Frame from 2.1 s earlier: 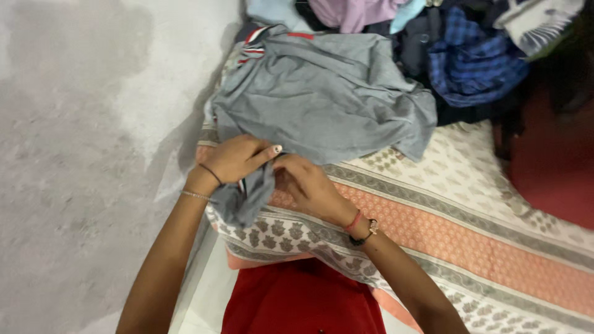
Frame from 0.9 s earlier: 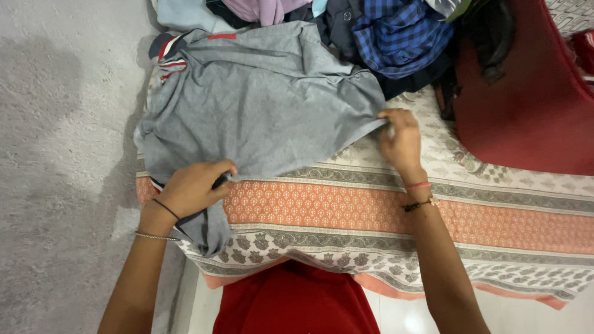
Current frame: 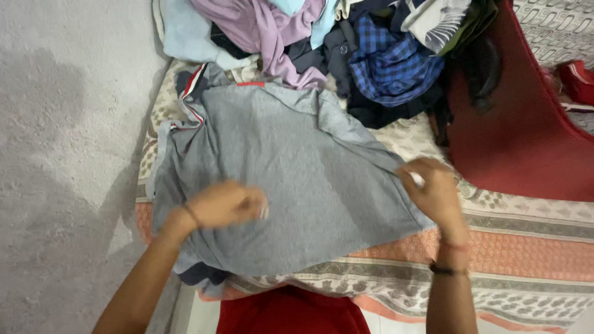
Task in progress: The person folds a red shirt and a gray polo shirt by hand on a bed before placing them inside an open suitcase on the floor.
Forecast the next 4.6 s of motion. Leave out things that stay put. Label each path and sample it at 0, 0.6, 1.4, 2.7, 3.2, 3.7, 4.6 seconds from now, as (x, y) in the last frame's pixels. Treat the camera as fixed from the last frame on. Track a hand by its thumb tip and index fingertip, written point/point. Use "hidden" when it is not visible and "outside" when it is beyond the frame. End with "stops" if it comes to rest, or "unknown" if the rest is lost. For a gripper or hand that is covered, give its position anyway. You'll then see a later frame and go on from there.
gray shirt with red and navy stripes: (278, 178) (279, 173) (270, 169) (301, 188) (299, 188) (305, 190) (307, 185)
left hand: (260, 214)/(261, 207) (343, 119)/(340, 115) (350, 103)/(356, 97) (306, 141)/(313, 135) (179, 138)/(178, 118) (168, 124)/(161, 121) (170, 121)/(165, 114)
right hand: (400, 173)/(397, 168) (400, 122)/(400, 118) (410, 181)/(425, 193) (344, 175)/(339, 149) (326, 131)/(330, 119) (214, 94)/(191, 88) (249, 92)/(254, 87)

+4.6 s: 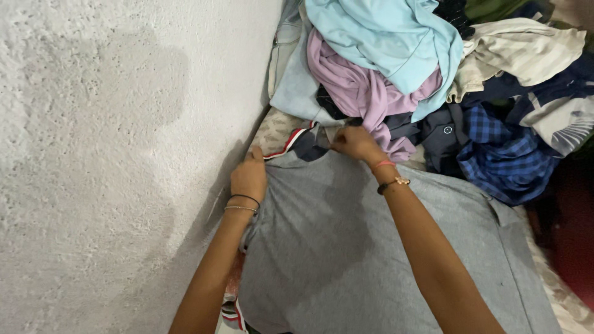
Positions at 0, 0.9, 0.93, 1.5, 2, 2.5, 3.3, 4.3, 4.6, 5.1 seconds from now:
gray shirt with red and navy stripes: (376, 255) (374, 260) (373, 261) (384, 268) (393, 280) (386, 278) (388, 270) stops
left hand: (257, 162)/(255, 155) (262, 160)/(258, 151) (263, 161)/(259, 151) (252, 222)/(240, 220) (251, 266)/(238, 257) (241, 274)/(230, 258) (272, 160)/(283, 159) (279, 175)/(270, 164) (297, 186)/(281, 183) (262, 178)/(261, 182)
right hand: (333, 147)/(338, 143) (346, 87)/(340, 59) (339, 93)/(332, 65) (282, 173)/(265, 164) (272, 174)/(260, 169) (289, 183)/(278, 164) (361, 169)/(349, 158) (326, 239)/(316, 229) (324, 235)/(319, 230) (322, 239)/(318, 234)

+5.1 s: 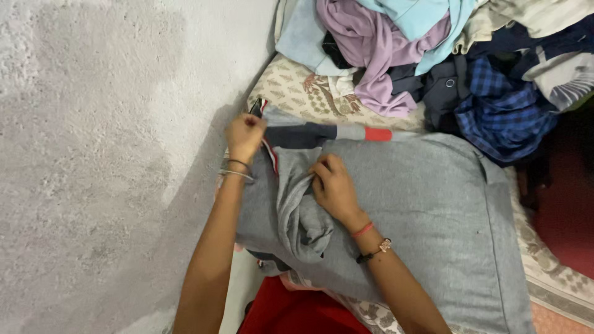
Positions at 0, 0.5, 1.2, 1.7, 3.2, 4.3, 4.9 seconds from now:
gray shirt with red and navy stripes: (376, 215) (376, 216) (375, 216) (368, 217) (355, 217) stops
left hand: (263, 122)/(261, 127) (269, 124)/(259, 108) (273, 119)/(262, 120) (294, 137)/(295, 128) (358, 158)/(347, 155) (403, 204)/(418, 181) (401, 205)/(411, 179)
right hand: (315, 178)/(312, 172) (316, 181)/(311, 173) (305, 200)/(298, 195) (318, 181)/(312, 173) (490, 214)/(485, 201) (452, 188)/(459, 172) (422, 209)/(434, 184)

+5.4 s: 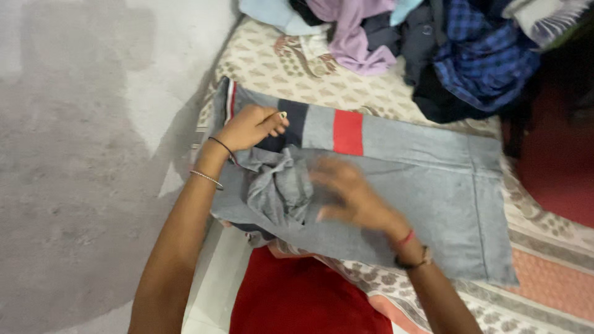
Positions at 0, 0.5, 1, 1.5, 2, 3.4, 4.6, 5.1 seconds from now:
gray shirt with red and navy stripes: (348, 186) (345, 189) (356, 191) (346, 191) (342, 194) (339, 194) stops
left hand: (281, 116)/(284, 124) (260, 115)/(272, 129) (288, 126)/(287, 117) (318, 140)/(312, 127) (318, 129)/(319, 125) (328, 145)/(323, 131) (279, 113)/(252, 108) (334, 149)/(341, 137)
right hand: (321, 216)/(313, 178) (313, 161)/(307, 155) (401, 117)/(393, 133) (366, 185)/(393, 157) (469, 172)/(482, 171) (476, 159)/(479, 159) (483, 140)/(488, 135) (465, 159)/(493, 111)

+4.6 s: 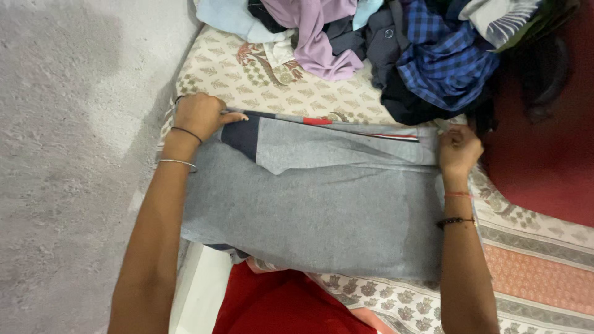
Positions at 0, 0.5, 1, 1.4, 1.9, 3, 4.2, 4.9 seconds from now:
gray shirt with red and navy stripes: (316, 193) (311, 193) (308, 190) (313, 192) (312, 189) (315, 194) (330, 194) (323, 180)
left hand: (244, 119)/(216, 115) (303, 151)/(309, 139) (305, 152)/(311, 128) (306, 151)/(312, 125) (251, 107)/(240, 86) (246, 138)/(241, 122) (232, 181)/(243, 163) (214, 172)/(226, 157)
right hand: (448, 132)/(452, 127) (431, 152)/(453, 104) (450, 146)/(476, 110) (384, 154)/(398, 129) (338, 157)/(344, 133) (257, 164)/(247, 144) (245, 269)/(244, 258) (273, 117)/(262, 110)

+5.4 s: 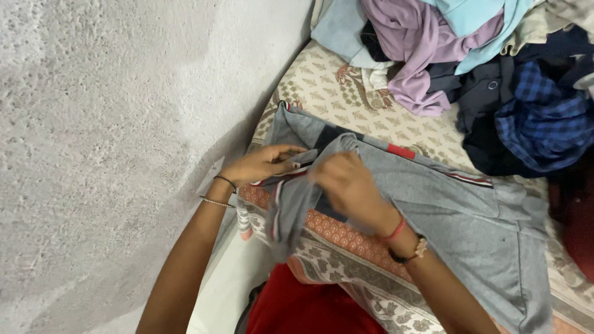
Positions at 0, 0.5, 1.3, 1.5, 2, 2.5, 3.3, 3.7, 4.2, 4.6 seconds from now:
gray shirt with red and navy stripes: (394, 199) (389, 197) (386, 195) (386, 195) (377, 190) (379, 186) (379, 185) (383, 182) (378, 183) (378, 183)
left hand: (297, 169)/(309, 151) (301, 172)/(316, 150) (266, 141)/(264, 134) (273, 152)/(274, 130) (372, 176)/(357, 174) (368, 157)/(350, 160) (364, 149)/(347, 153) (370, 148)/(361, 141) (407, 224)/(421, 190) (403, 223)/(416, 190)
right hand: (324, 184)/(314, 178) (400, 92)/(398, 82) (367, 184)/(370, 181) (368, 186)/(373, 184) (404, 222)/(403, 207) (495, 271)/(491, 253) (532, 241)/(535, 225) (536, 231)/(547, 220) (472, 218)/(496, 199) (448, 185)/(465, 165)

